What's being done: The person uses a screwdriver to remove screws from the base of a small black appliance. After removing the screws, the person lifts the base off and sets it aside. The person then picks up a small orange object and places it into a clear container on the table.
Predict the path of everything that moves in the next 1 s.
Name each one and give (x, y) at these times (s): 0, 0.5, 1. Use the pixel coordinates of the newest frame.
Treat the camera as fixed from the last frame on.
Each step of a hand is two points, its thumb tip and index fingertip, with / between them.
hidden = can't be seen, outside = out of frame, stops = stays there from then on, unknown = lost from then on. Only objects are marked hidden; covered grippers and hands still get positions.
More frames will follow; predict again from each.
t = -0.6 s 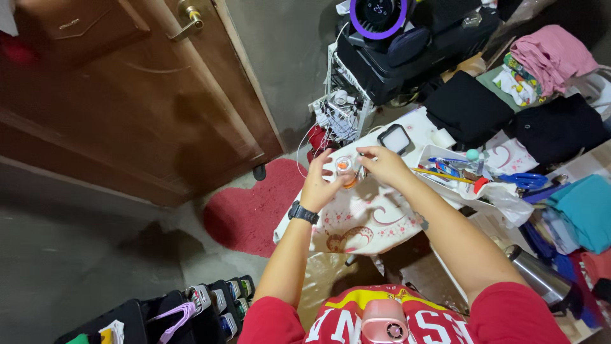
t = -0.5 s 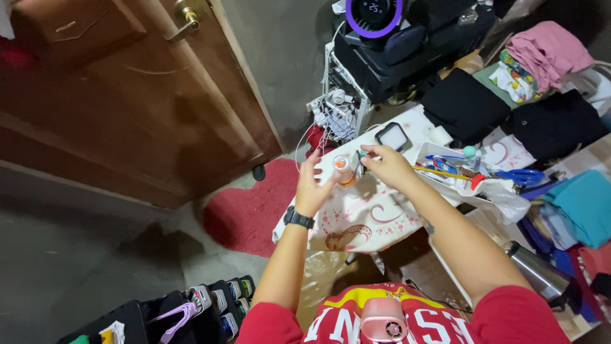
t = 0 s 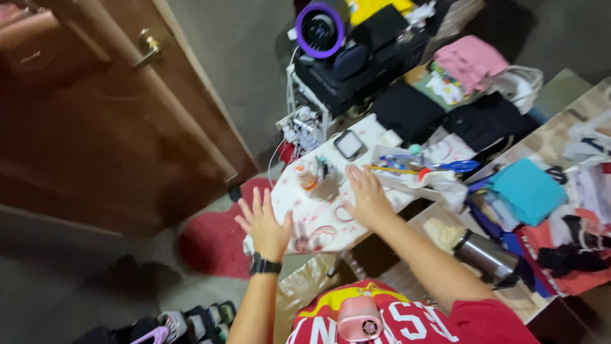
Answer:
left hand: (291, 213)/(266, 191) (368, 238)/(348, 208) (388, 257)/(365, 231)
right hand: (343, 202)/(348, 166) (386, 239)/(402, 197) (403, 253)/(417, 211)

